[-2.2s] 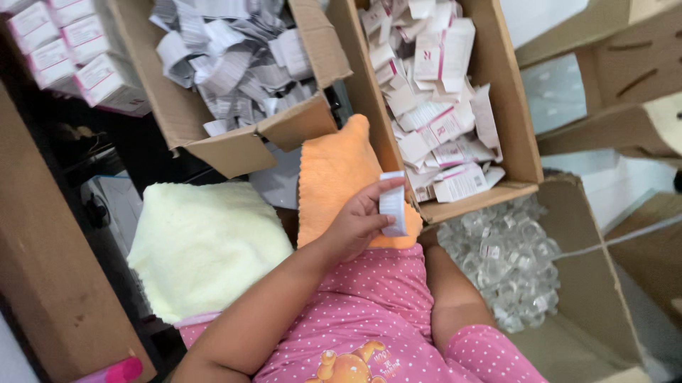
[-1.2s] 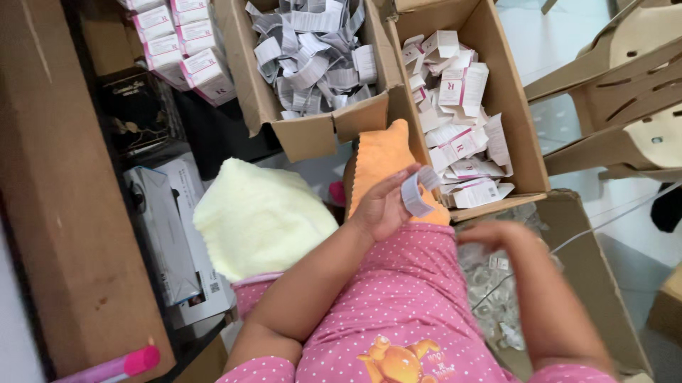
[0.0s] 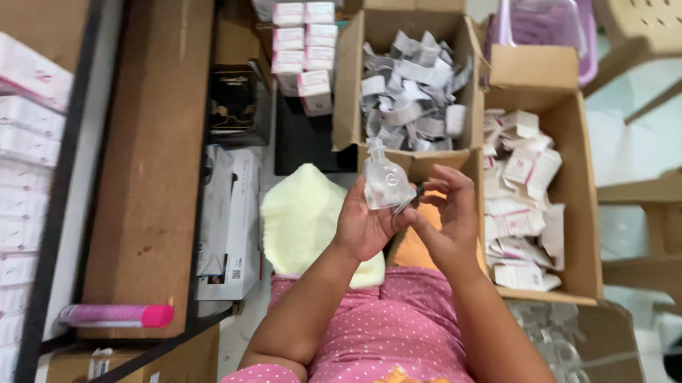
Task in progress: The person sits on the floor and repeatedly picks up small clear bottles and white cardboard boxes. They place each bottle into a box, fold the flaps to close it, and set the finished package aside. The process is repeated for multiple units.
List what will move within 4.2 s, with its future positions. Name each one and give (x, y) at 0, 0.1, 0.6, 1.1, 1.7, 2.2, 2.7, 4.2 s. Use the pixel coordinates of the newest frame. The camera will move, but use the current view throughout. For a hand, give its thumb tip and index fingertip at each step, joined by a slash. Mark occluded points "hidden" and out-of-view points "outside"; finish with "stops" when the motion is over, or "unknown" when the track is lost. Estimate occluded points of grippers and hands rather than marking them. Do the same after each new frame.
folded paper leaflet: (402, 205) (388, 201) (379, 164) (385, 165) (349, 184) (376, 185) (392, 196) (458, 223)
small clear bottle: (385, 181) (370, 175) (358, 156) (346, 178) (373, 178) (385, 172) (385, 183) (439, 232)
white and pink carton: (514, 223) (514, 223) (514, 223) (514, 223) (514, 223) (514, 223) hidden (524, 187)
left hand: (359, 177)/(398, 173) (342, 172)/(383, 169) (333, 162)/(344, 142) (342, 199)/(341, 158) (361, 193)/(356, 166) (381, 192)/(361, 167) (390, 203)/(383, 167) (440, 259)/(455, 215)
right hand: (402, 216)/(433, 171) (392, 215)/(419, 164) (371, 180)/(378, 149) (401, 172)/(414, 157) (376, 201)/(384, 159) (395, 193)/(409, 169) (513, 171)/(513, 167) (553, 208)/(576, 200)

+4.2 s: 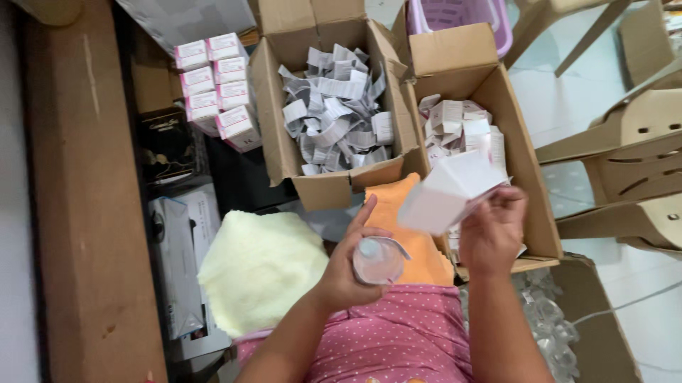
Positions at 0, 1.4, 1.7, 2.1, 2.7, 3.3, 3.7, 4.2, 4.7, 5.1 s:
folded paper leaflet: (392, 246) (386, 274) (391, 270) (396, 280) (388, 276) (391, 280) (385, 273) (378, 266) (374, 285) (368, 259)
small clear bottle: (376, 260) (405, 275) (403, 271) (409, 281) (403, 276) (406, 280) (398, 272) (393, 264) (374, 264) (372, 242)
white and pink carton: (450, 191) (430, 217) (420, 229) (416, 227) (413, 225) (416, 229) (417, 227) (414, 221) (433, 241) (424, 242)
left hand: (383, 287)/(388, 238) (400, 299)/(413, 257) (395, 289)/(413, 252) (396, 297)/(418, 257) (396, 297)/(413, 259) (399, 301)/(416, 265) (399, 295)/(411, 256) (394, 289)/(405, 249) (380, 296)/(388, 246) (388, 267)/(381, 225)
right hand: (482, 204)/(501, 192) (464, 206)/(453, 193) (435, 213)/(432, 192) (419, 223)/(425, 200) (430, 229)/(424, 210) (435, 230)/(425, 221) (439, 231)/(427, 224) (416, 231)/(419, 218) (431, 207)/(421, 208) (432, 200)/(435, 198)

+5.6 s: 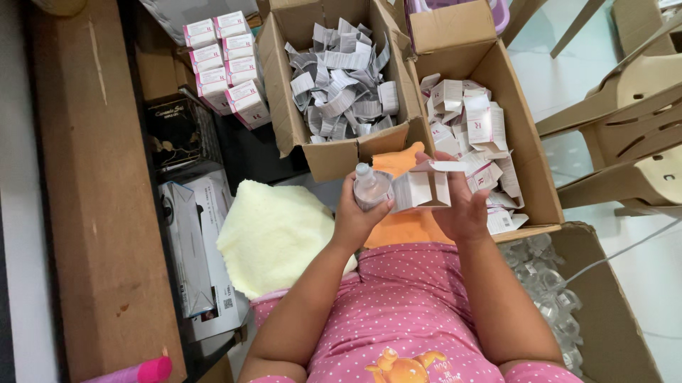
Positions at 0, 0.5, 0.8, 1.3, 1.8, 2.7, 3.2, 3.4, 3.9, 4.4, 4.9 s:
folded paper leaflet: (369, 202) (406, 175) (427, 173) (405, 193) (423, 190) (418, 204) (420, 203) (423, 203) (432, 214) (430, 209) (418, 202)
small clear bottle: (371, 186) (390, 191) (410, 187) (422, 188) (440, 189) (435, 202) (438, 204) (438, 211) (447, 221) (446, 215) (430, 200)
white and pink carton: (421, 189) (414, 172) (422, 181) (393, 165) (409, 197) (415, 196) (416, 199) (416, 199) (422, 206) (423, 209) (420, 202)
left hand: (390, 204)/(368, 173) (408, 215)/(390, 169) (425, 210)/(416, 163) (430, 212)/(410, 164) (418, 221)/(409, 174) (423, 222)/(407, 205) (422, 222)/(410, 210) (421, 225)/(414, 210) (425, 232)/(421, 209) (423, 233)/(421, 205) (422, 223)/(410, 200)
right hand: (488, 193)/(439, 154) (418, 200)/(418, 164) (432, 189)/(413, 177) (441, 197)/(474, 158) (423, 207)/(445, 164) (420, 218)/(439, 180) (425, 221)/(436, 182) (423, 223)/(434, 192) (427, 234)/(440, 202) (428, 228)/(446, 190) (430, 227)/(435, 196)

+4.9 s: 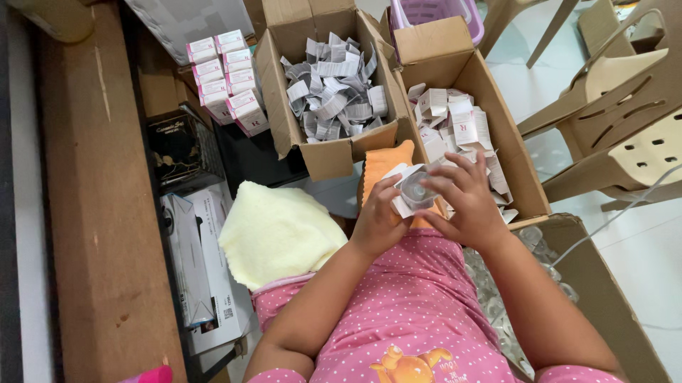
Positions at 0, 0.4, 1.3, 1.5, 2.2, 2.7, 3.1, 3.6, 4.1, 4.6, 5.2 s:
small clear bottle: (419, 189) (421, 186) (406, 183) (407, 183) hidden hidden hidden hidden hidden hidden hidden
white and pink carton: (409, 191) (412, 190) (405, 180) (409, 179) (410, 179) (409, 179) (322, 165) (214, 140) (218, 128) stops
left hand: (413, 214)/(400, 190) (412, 215)/(401, 192) (407, 203)/(386, 165) (402, 201)/(390, 156) (404, 198)/(389, 159) (400, 201)/(400, 178) (324, 183)/(294, 145) (207, 144)/(202, 124) (211, 137)/(193, 106) (329, 123)/(319, 109) (397, 158)/(401, 144)
right hand: (420, 214)/(423, 183) (423, 196)/(423, 194) (457, 171)/(445, 162) (421, 176)/(429, 147) (426, 175)/(423, 172) (408, 203)/(412, 190) (399, 180)/(400, 175) (367, 198)/(360, 193) (358, 199)/(352, 194) (364, 198)/(359, 193) (419, 157)/(404, 152)

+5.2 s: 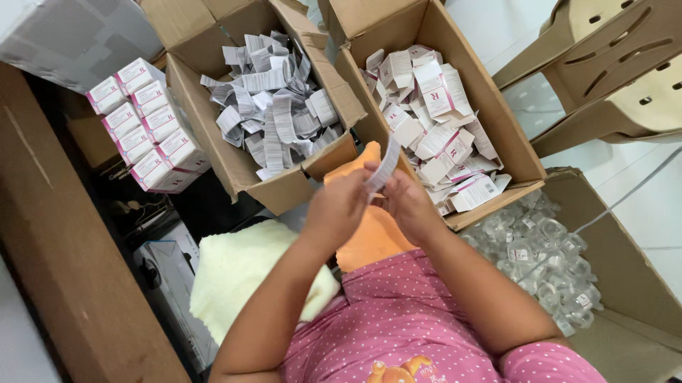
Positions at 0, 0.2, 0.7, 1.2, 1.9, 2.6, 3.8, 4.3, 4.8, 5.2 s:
folded paper leaflet: (384, 167) (399, 196) (455, 224) (474, 236) (456, 225) (435, 198) (372, 190) (378, 198) (389, 221) hidden
small clear bottle: hidden hidden hidden hidden (489, 247) (525, 204) (351, 200) (362, 205) (360, 225) (347, 235)
white and pink carton: (448, 156) (448, 156) (448, 156) (448, 156) (448, 156) (448, 156) (451, 165) (466, 163) (398, 174) (381, 188)
left hand: (363, 189)/(365, 172) (384, 216)/(380, 192) (457, 225)/(463, 199) (468, 238)/(465, 226) (459, 216)/(471, 221) (425, 187)/(428, 186) (351, 198)/(354, 184) (374, 207)/(366, 186) (376, 251)/(343, 164) (358, 257)/(340, 175)
right hand: (390, 180)/(372, 173) (423, 166)/(412, 170) (537, 186)/(538, 183) (480, 263)/(503, 262) (472, 252)/(498, 250) (503, 199)/(543, 202) (435, 168)/(458, 163) (472, 167)/(477, 163) (432, 202)/(438, 168) (408, 217)/(409, 176)

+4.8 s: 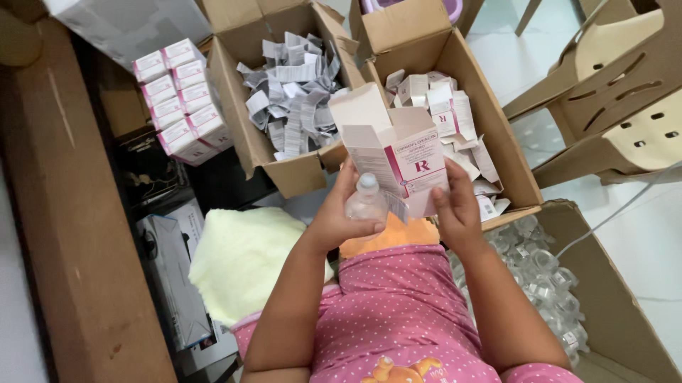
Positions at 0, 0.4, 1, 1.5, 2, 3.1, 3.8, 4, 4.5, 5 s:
folded paper leaflet: (393, 202) hidden hidden hidden (384, 231) (379, 238) (390, 253) (388, 253) (386, 252) (375, 253)
small clear bottle: (365, 203) (352, 211) (353, 221) (344, 202) (363, 223) (365, 229) (371, 243) (365, 240) (364, 240) (354, 235)
white and pink carton: (405, 160) (388, 171) (374, 184) (417, 175) (387, 209) (379, 186) (393, 206) (386, 205) stops
left hand: (379, 227)/(355, 148) (361, 230)/(351, 158) (358, 215)/(361, 177) (349, 201)/(345, 180) (371, 250)/(381, 196) (366, 255)/(373, 192) (375, 269)/(389, 209) (370, 269)/(374, 198) (371, 269)/(374, 193) (359, 262)/(360, 193)
right hand: (434, 191)/(442, 161) (411, 199)/(415, 164) (402, 210)/(406, 170) (438, 200)/(458, 155) (406, 238)/(392, 203) (414, 199)/(403, 201) (400, 222)/(412, 191) (402, 207)/(396, 191) (401, 202)/(401, 195) (389, 202)/(395, 187)

